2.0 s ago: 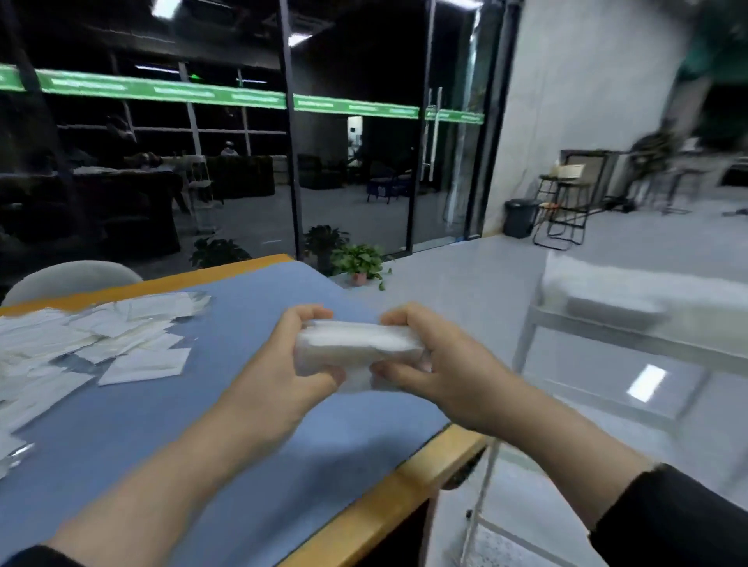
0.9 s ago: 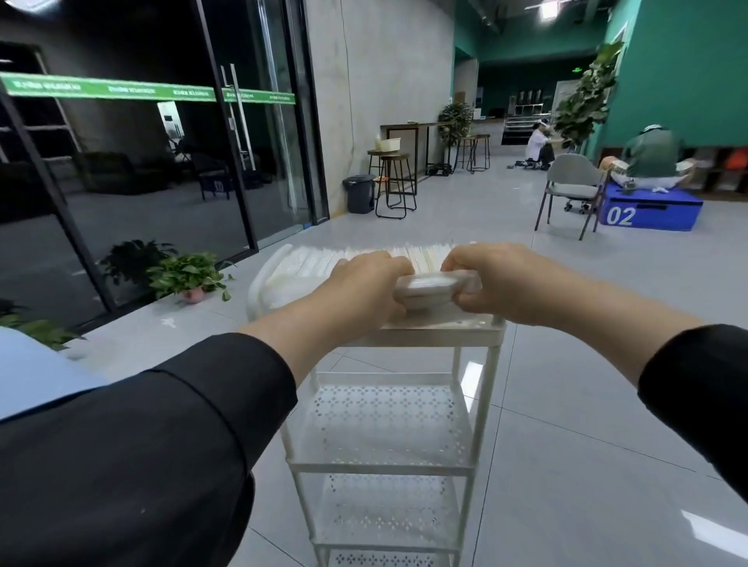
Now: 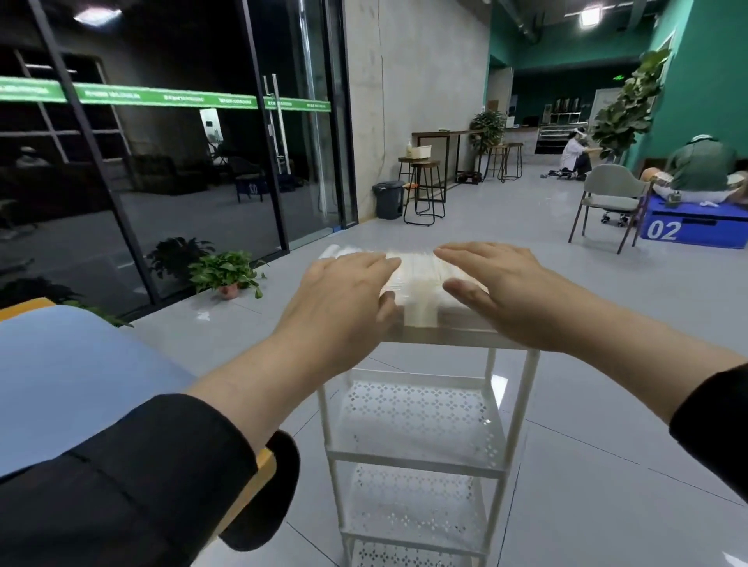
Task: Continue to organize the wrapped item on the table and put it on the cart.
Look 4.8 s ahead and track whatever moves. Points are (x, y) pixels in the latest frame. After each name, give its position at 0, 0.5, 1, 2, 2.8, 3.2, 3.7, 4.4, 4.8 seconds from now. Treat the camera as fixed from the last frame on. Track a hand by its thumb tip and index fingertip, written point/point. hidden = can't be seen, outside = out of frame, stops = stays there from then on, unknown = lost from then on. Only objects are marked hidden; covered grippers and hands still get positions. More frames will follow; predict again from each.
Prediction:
left hand: (392, 284)/(400, 249) outside unknown
right hand: (447, 279)/(433, 249) outside unknown

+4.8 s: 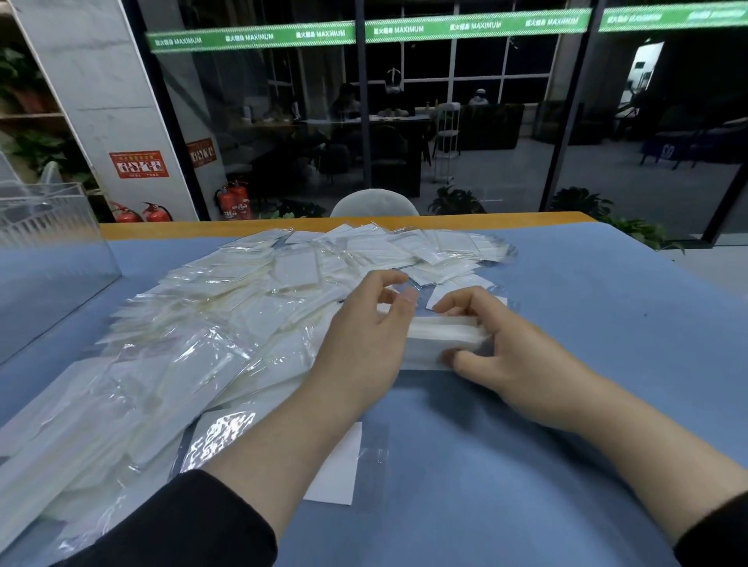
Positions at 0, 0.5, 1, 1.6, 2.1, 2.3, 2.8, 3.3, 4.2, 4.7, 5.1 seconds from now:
stack of wrapped white napkin packets: (435, 340) (443, 332) (49, 252) (93, 331) (48, 312) (105, 276) (375, 340) (430, 362) (470, 391) (480, 414) (403, 388)
left hand: (408, 284)/(415, 278) (406, 347)/(406, 336) (21, 295)/(20, 306) (74, 370)/(65, 382) (48, 349)/(22, 329) (106, 318)/(78, 282) (368, 369)/(360, 328) (401, 389)/(410, 356) (462, 372)/(432, 323) (449, 344)/(459, 357) (362, 405)/(369, 374)
right hand: (446, 352)/(437, 317) (461, 335)/(460, 304) (238, 381)/(251, 327) (199, 353)/(223, 299) (281, 278)/(277, 246) (293, 281)/(270, 267) (421, 318)/(415, 310) (606, 260)/(583, 278) (483, 407)/(504, 342) (500, 428)/(497, 395) (429, 395)/(418, 375)

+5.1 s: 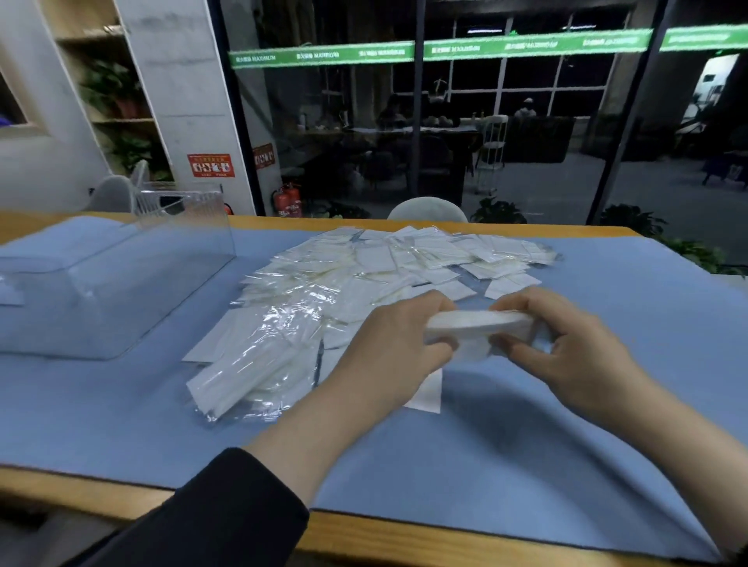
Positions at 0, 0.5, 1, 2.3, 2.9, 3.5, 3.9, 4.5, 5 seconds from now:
stack of wrapped white napkin packets: (479, 332) (181, 298) (168, 299) (601, 344) (593, 346) (602, 358) (605, 365) (683, 356) hidden
left hand: (450, 341)/(457, 321) (165, 324)/(158, 318) (159, 325)/(147, 319) (580, 343)/(573, 322) (553, 344)/(559, 320) (555, 296)/(553, 315) (553, 309)/(573, 325) (641, 364)/(645, 330) unknown
right hand: (494, 342)/(493, 321) (266, 389)/(245, 329) (261, 353)/(245, 349) (608, 374)/(636, 307) (614, 365)/(634, 314) (586, 381)/(601, 316) (593, 381)/(602, 343) (696, 379)/(686, 351) unknown

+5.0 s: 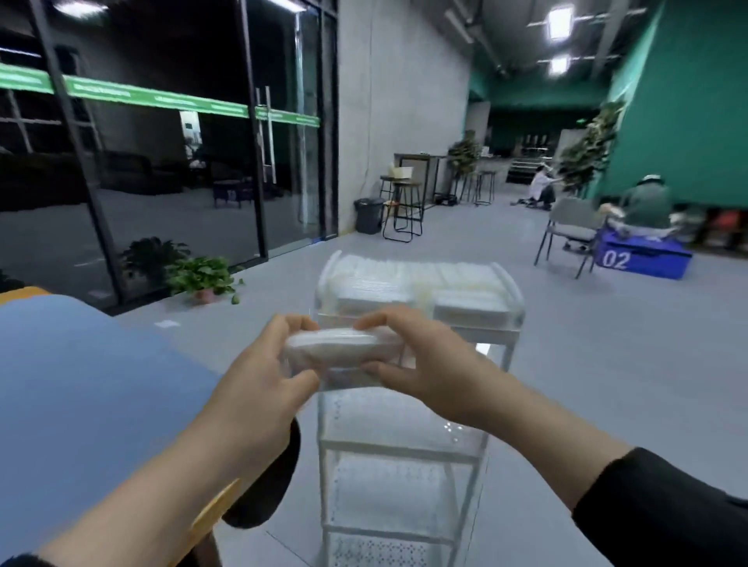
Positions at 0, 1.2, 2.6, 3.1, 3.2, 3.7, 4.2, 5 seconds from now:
stack of wrapped white napkin packets: (342, 354) (480, 298) (477, 309) (477, 309) (477, 309) hidden hidden hidden
bunch of wrapped white napkin packets: hidden hidden (473, 294) (464, 277) (462, 263) outside outside outside
left hand: (308, 372)/(322, 341) (451, 298)/(458, 279) (435, 294)/(441, 300) (435, 260)/(436, 262) (432, 256)/(433, 250) outside unknown
right hand: (363, 366)/(352, 328) (492, 302)/(488, 288) (501, 305)/(504, 304) (496, 267)/(498, 268) (490, 252)/(494, 253) (70, 336)/(71, 345) outside outside

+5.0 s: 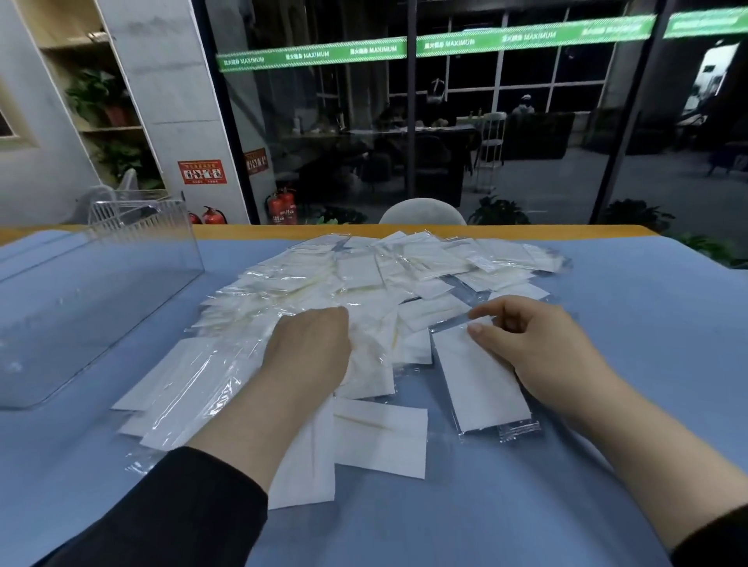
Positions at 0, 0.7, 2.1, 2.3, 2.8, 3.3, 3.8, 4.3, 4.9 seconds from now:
bunch of wrapped white napkin packets: (482, 376) (444, 340) (336, 376) (335, 376) (338, 375) (419, 275) (547, 306) (547, 347) (567, 301)
left hand: (335, 333)/(337, 336) (429, 278)/(437, 291) (235, 357)/(176, 324) (240, 349)/(189, 324) (266, 397)/(246, 324) (323, 260)/(262, 186) (543, 263)/(524, 254) (519, 255)/(544, 284) (579, 262)/(541, 223)
right hand: (470, 319)/(470, 318) (461, 289)/(461, 303) (326, 355)/(338, 369) (325, 356)/(331, 366) (326, 356)/(329, 359) (421, 262)/(404, 257) (531, 319)/(537, 287) (523, 359)/(522, 319) (537, 331)/(539, 305)

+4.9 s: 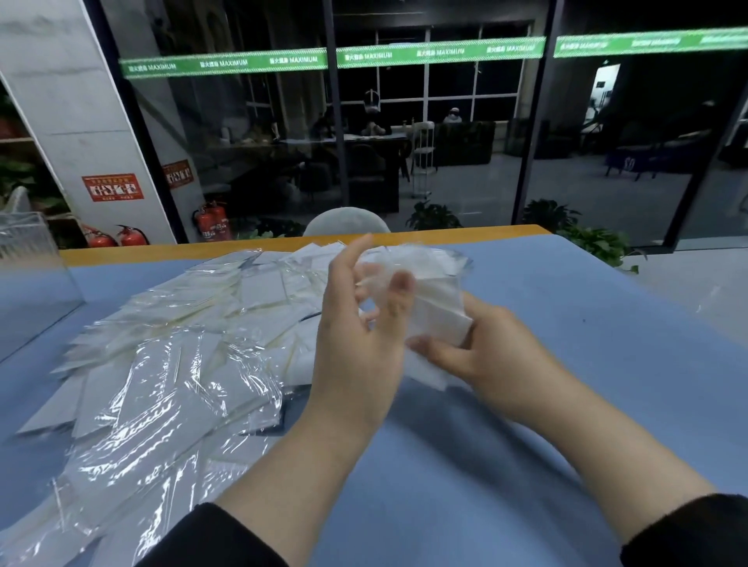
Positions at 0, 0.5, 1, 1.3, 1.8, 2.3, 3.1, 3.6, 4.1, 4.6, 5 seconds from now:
bunch of wrapped white napkin packets: (423, 310) (431, 316) (432, 368) (427, 348) (420, 244) (490, 243) (512, 233) (483, 273) (417, 277) (439, 324) (444, 346)
left hand: (412, 274)/(389, 235) (394, 272)/(396, 280) (399, 314)/(412, 329) (394, 298)/(403, 307) (341, 223)/(339, 200) (446, 279)/(427, 260) (417, 213)/(416, 219) (419, 270)/(406, 257) (428, 285)/(429, 275) (324, 246)/(362, 253) (403, 288)/(411, 302)
right hand: (408, 340)/(408, 314) (440, 336)/(451, 317) (437, 381)/(431, 352) (444, 360)/(429, 341) (450, 258)/(438, 250) (505, 262)/(500, 252) (523, 245)/(524, 237) (500, 287)/(496, 283) (459, 300)/(470, 259) (481, 328)/(473, 287) (448, 352)/(449, 275)

